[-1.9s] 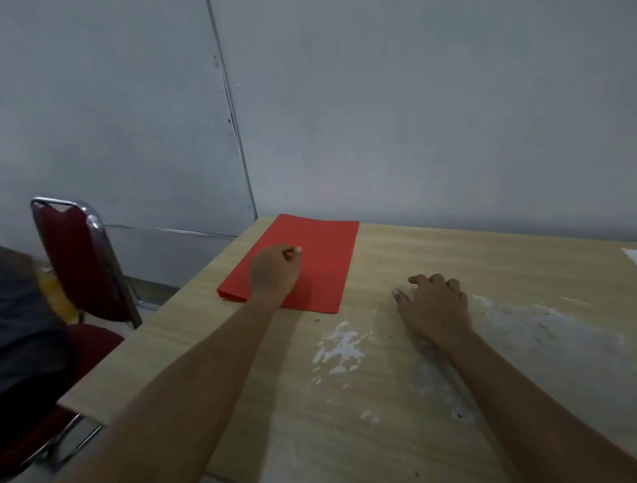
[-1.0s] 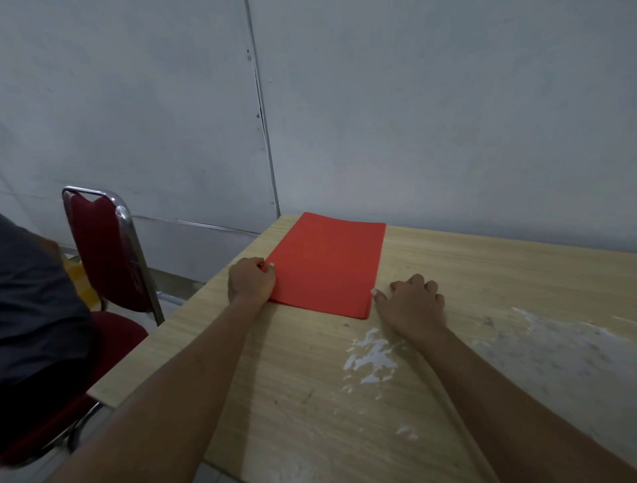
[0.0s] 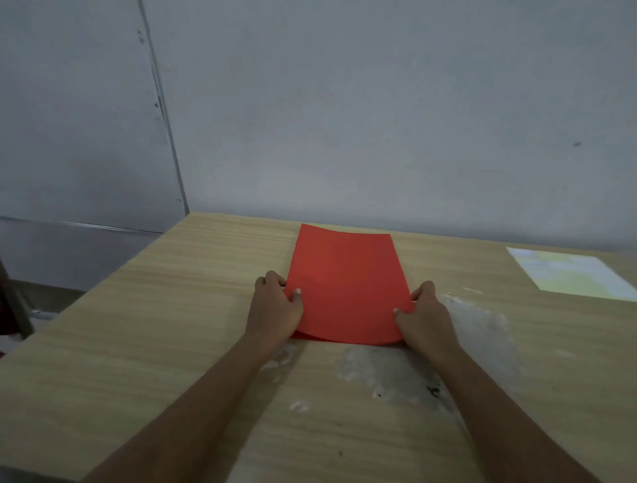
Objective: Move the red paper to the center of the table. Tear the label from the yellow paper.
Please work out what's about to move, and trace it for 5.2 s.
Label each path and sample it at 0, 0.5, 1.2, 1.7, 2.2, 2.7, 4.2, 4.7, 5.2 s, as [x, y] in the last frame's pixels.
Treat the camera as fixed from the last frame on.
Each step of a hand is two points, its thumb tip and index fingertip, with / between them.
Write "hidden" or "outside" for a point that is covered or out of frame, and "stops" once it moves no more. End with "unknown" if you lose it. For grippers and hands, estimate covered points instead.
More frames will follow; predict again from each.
red paper folder: [347, 283] [389, 320] stops
yellow label sheet: [570, 274] [570, 274] [570, 274] [570, 274] [570, 274] [570, 274] [542, 328] stops
white label sticker: hidden hidden hidden hidden hidden [558, 274] [518, 335] [512, 334] [512, 334]
left hand: [299, 290]/[287, 285] [336, 328]/[321, 321] [375, 347]/[359, 305] [387, 359]/[370, 316] [478, 329]/[469, 323] [551, 296]/[539, 291] [526, 347]/[502, 304] [525, 351]/[498, 305] [525, 352]/[497, 306]
right hand: [400, 312]/[417, 306] [454, 363]/[476, 359] [439, 361]/[456, 329] [436, 359]/[450, 325] [512, 346]/[505, 329] [585, 319]/[582, 306] [521, 336]/[534, 317] [524, 329]/[529, 325] [522, 329]/[531, 323]

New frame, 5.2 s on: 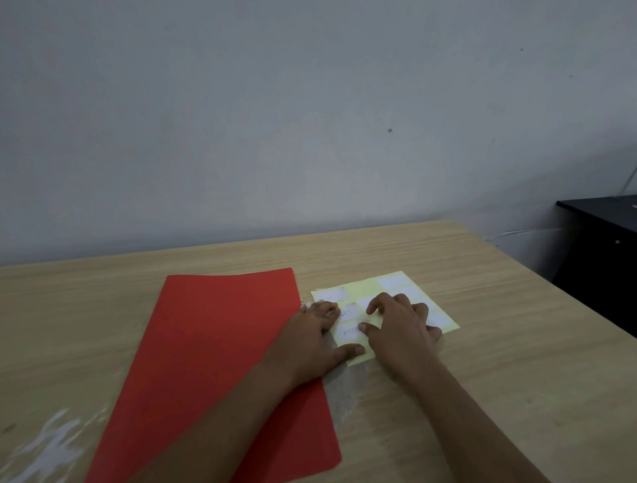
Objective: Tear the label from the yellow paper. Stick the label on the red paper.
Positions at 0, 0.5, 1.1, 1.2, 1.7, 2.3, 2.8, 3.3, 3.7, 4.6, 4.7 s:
white label sticker: [351, 331] [351, 331] [351, 332] [353, 331] [357, 315] [312, 293] [216, 291] [187, 296] [186, 299] stops
left hand: [363, 346]/[340, 302] [363, 348]/[341, 302] [363, 348]/[340, 302] [362, 348]/[339, 303] [360, 348]/[337, 307] [297, 272]/[289, 297] [199, 284]/[193, 289] [173, 290]/[169, 293] [174, 295]/[171, 292] stops
right hand: [361, 321]/[368, 312] [371, 315]/[367, 318] [371, 315]/[370, 317] [375, 314]/[372, 316] [381, 307]/[378, 311] [333, 288]/[332, 292] [232, 286]/[232, 288] [205, 289]/[206, 281] [204, 291]/[205, 284] [208, 294]/[204, 292] [209, 294]/[204, 293]

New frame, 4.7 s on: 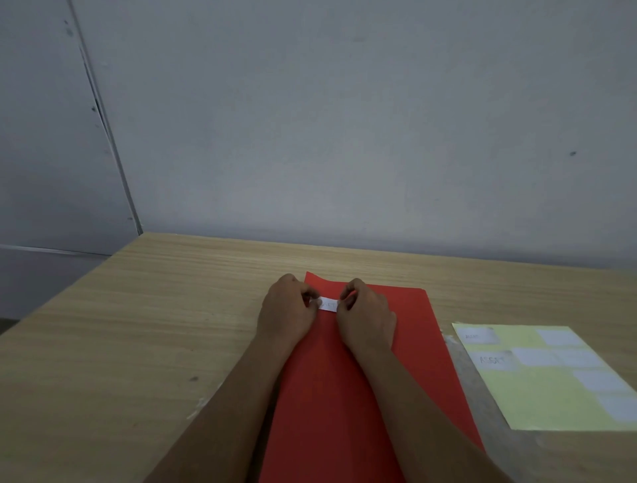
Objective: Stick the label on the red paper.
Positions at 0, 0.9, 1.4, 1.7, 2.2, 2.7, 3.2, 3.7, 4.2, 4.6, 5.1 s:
left hand: [320, 297]/[318, 293] [318, 300]/[317, 298] [314, 298]/[302, 302] [326, 307]/[324, 300] [331, 313]/[314, 313] [315, 306]/[304, 309] [314, 305]/[314, 299] [314, 304]/[315, 296] [313, 297]/[307, 298] [312, 297]/[308, 296] [316, 302]/[318, 298]
right hand: [349, 302]/[345, 299] [338, 312]/[337, 302] [339, 314]/[340, 300] [335, 318]/[331, 303] [335, 317]/[332, 306] [334, 319]/[330, 305] [335, 320]/[330, 303] [335, 319]/[333, 299] [337, 320]/[338, 305] [341, 322]/[342, 309] [340, 320]/[335, 301]

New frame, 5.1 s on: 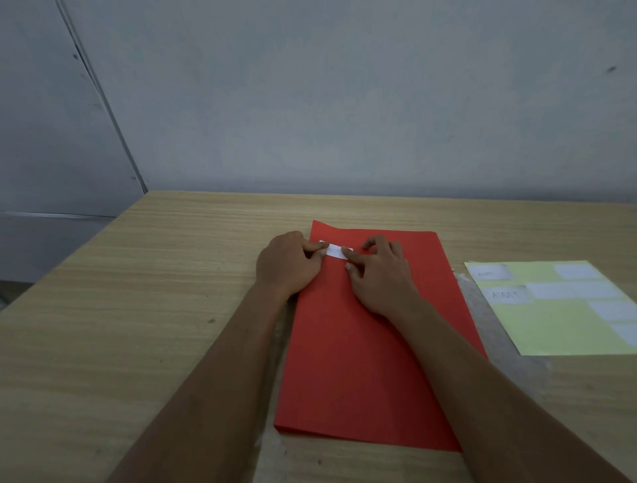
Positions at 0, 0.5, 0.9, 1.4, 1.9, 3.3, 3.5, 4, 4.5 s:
red paper folder: [379, 312] [379, 312] [379, 312] [379, 312] [379, 312] [323, 290] [299, 275] [252, 246] [241, 243]
white label sticker: [336, 251] [336, 251] [336, 251] [336, 251] [336, 251] [286, 235] [262, 224] [216, 206] [208, 202]
left hand: [325, 247]/[327, 243] [321, 258]/[328, 256] [319, 253]/[321, 245] [324, 253]/[330, 240] [316, 248]/[312, 229] [255, 273]/[246, 272] [230, 260]/[223, 259] [183, 235]/[178, 239] [175, 233]/[171, 234]
right hand: [350, 263]/[345, 246] [346, 267]/[337, 254] [348, 266]/[354, 247] [346, 266]/[342, 244] [380, 268]/[389, 264] [354, 284]/[390, 272] [326, 272]/[356, 261] [269, 251]/[287, 239] [261, 251]/[278, 239]

